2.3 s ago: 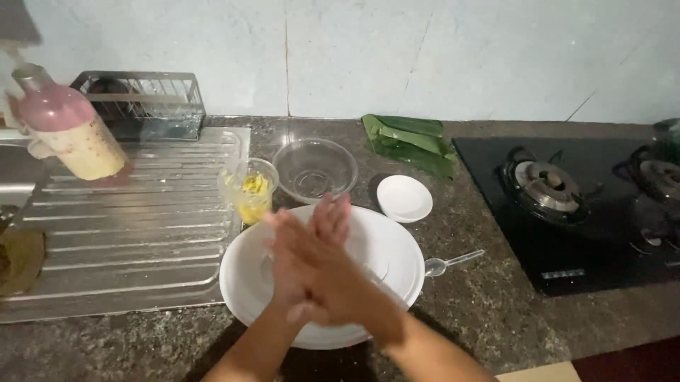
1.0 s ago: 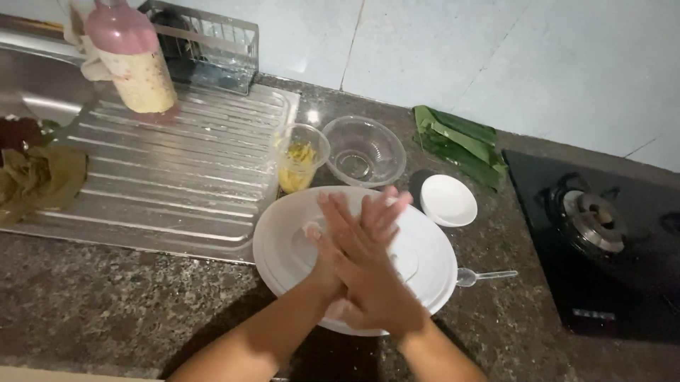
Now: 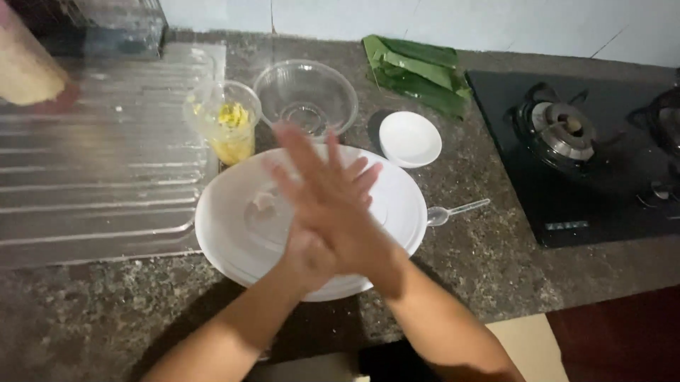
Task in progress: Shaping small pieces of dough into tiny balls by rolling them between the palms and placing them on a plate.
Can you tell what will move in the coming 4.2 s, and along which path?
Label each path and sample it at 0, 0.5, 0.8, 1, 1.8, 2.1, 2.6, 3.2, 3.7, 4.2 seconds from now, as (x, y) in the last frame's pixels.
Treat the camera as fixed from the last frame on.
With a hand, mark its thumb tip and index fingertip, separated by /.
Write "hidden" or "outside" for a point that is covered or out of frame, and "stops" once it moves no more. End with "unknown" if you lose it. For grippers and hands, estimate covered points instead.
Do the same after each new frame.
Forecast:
small lump of white dough: (263, 201) (263, 201) (263, 201) (263, 201) (275, 188) (305, 183) (307, 181) (303, 183) (310, 178) (309, 180)
left hand: (320, 201)/(338, 150) (320, 168)/(360, 146) (301, 151)/(324, 139) (293, 153)/(299, 145) (275, 198)/(280, 184) (302, 187)/(303, 175) (305, 191)/(308, 175) (299, 177)/(316, 179) (304, 179)/(312, 166) (306, 177)/(311, 171)
right hand: (298, 243)/(269, 168) (379, 180)/(329, 120) (397, 143)/(368, 122) (367, 145)/(367, 126) (326, 179)/(312, 171) (313, 196)/(303, 165) (313, 189)/(308, 170) (315, 183)/(310, 174) (312, 185)/(307, 169) (311, 187)/(305, 171)

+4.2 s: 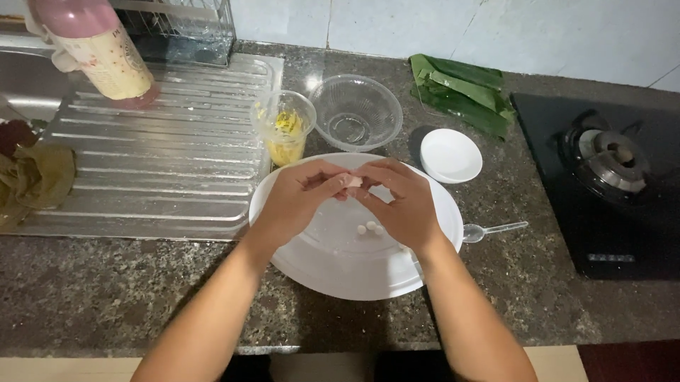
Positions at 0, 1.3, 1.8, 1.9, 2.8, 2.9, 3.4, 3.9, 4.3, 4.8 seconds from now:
small lump of white dough: (354, 181) hidden hidden hidden hidden (332, 205) stops
left hand: (351, 179)/(355, 174) (327, 198)/(329, 198) (320, 126)/(369, 134) (325, 128)/(378, 141) (364, 159)/(385, 145) (355, 166)/(388, 151) (350, 206)/(371, 148) (347, 168)/(392, 154) (359, 187)/(377, 156) (341, 168)/(385, 153)
right hand: (354, 188)/(350, 173) (367, 175)/(362, 173) (352, 195)/(350, 186) (349, 195)/(345, 184) (365, 197)/(364, 147) (346, 225)/(342, 157) (329, 268)/(311, 184) (335, 274)/(321, 182) (331, 205)/(318, 182) (342, 222)/(332, 158)

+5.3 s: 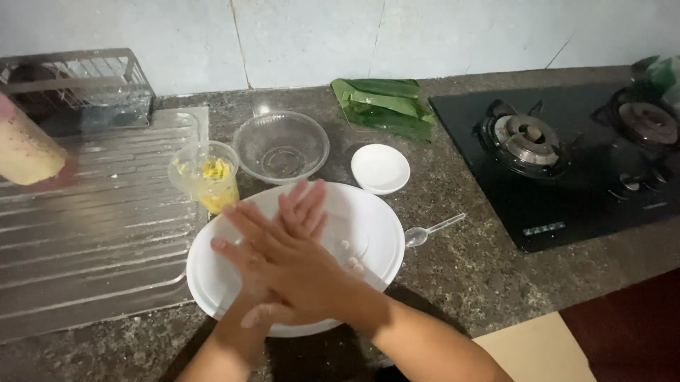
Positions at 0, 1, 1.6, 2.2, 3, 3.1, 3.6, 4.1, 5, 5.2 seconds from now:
small lump of white dough: (259, 251) (259, 251) (259, 251) (259, 251) (259, 251) (262, 253) (274, 233) (291, 224) hidden hidden
left hand: (288, 221)/(289, 181) (247, 269)/(256, 205) (286, 221)/(313, 186) (291, 207)/(328, 182) (268, 258)/(266, 235) (267, 266)/(266, 244) (272, 241)/(277, 229) (269, 239)/(272, 229) (232, 196)/(277, 189) (232, 193)/(276, 184)
right hand: (249, 316)/(220, 235) (257, 282)/(250, 262) (265, 279)/(236, 217) (335, 201)/(280, 183) (314, 196)/(308, 193) (306, 207)/(303, 211) (286, 240)/(276, 220) (285, 231)/(288, 234) (286, 240)/(274, 227) (264, 262)/(251, 251)

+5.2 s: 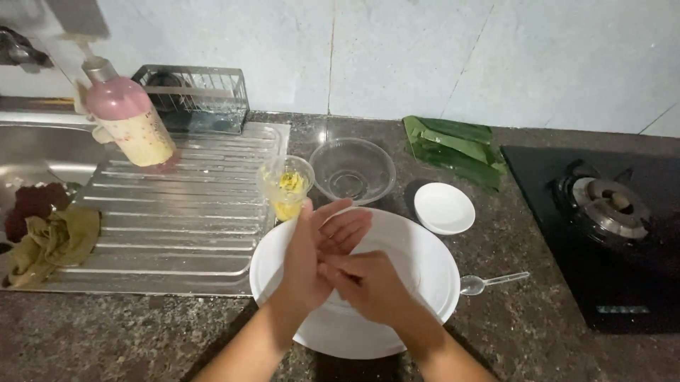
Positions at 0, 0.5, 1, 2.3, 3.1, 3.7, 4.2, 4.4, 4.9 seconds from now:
small lump of white dough: hidden hidden hidden hidden hidden hidden (321, 257) (321, 257) (338, 237)
left hand: (308, 202)/(347, 202) (304, 283)/(322, 222) (321, 257)/(362, 227) (330, 240)/(367, 208) (357, 286)/(357, 265) (341, 235)/(371, 216) (323, 231)/(328, 215) (319, 256)/(322, 238) (331, 243)/(335, 235)
right hand: (324, 272)/(312, 259) (295, 320)/(275, 252) (296, 359)/(273, 270) (313, 315)/(292, 240) (314, 323)/(301, 244) (345, 278)/(326, 215) (415, 206)/(399, 190) (402, 208)/(399, 193) (355, 246)/(345, 223)

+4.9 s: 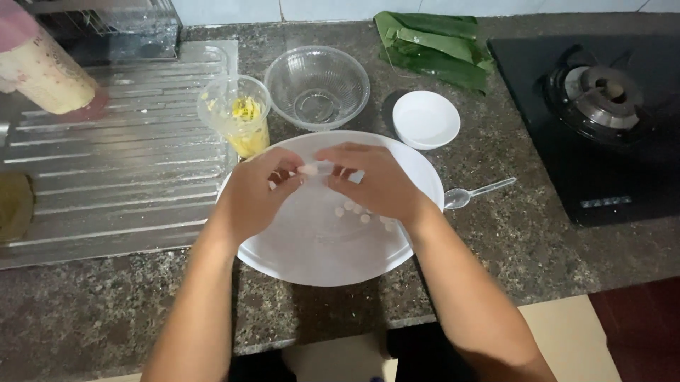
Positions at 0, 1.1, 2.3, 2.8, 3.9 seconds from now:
small lump of white dough: (308, 169) (302, 191) hidden hidden hidden
left hand: (301, 177)/(305, 167) (306, 187)/(308, 181) (280, 188)/(331, 141) (261, 173)/(323, 133) (290, 223)/(297, 153)
right hand: (328, 177)/(313, 152) (339, 157)/(329, 146) (269, 280)/(244, 181) (265, 283)/(229, 190) (280, 263)/(259, 166)

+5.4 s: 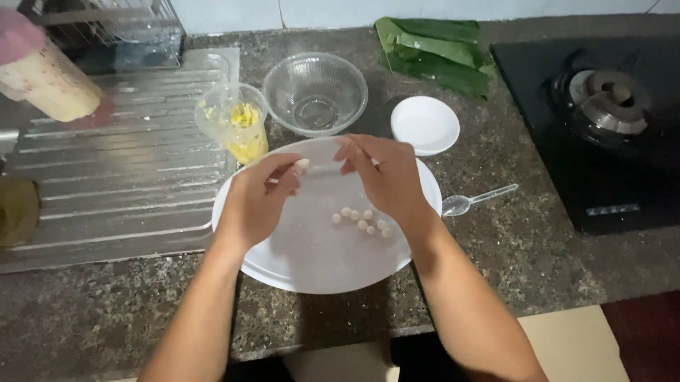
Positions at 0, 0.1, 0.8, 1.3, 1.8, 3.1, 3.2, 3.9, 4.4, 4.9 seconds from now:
small lump of white dough: (302, 164) (307, 162) (312, 165) (309, 165) (307, 166) hidden hidden hidden hidden (307, 208)
left hand: (299, 171)/(302, 160) (304, 170)/(310, 151) (310, 164)/(314, 154) (302, 155)/(321, 154) (295, 152)/(319, 167) (302, 179)/(337, 144) (306, 196)/(330, 146) (313, 218)/(327, 163) (294, 215)/(289, 170) (297, 169)/(335, 154)
right hand: (344, 146)/(336, 144) (340, 151)/(327, 128) (321, 168)/(312, 153) (313, 170)/(302, 151) (312, 173)/(306, 154) (323, 212)/(319, 150) (279, 232)/(260, 156) (268, 257)/(244, 173) (278, 258)/(251, 172) (327, 187)/(296, 128)

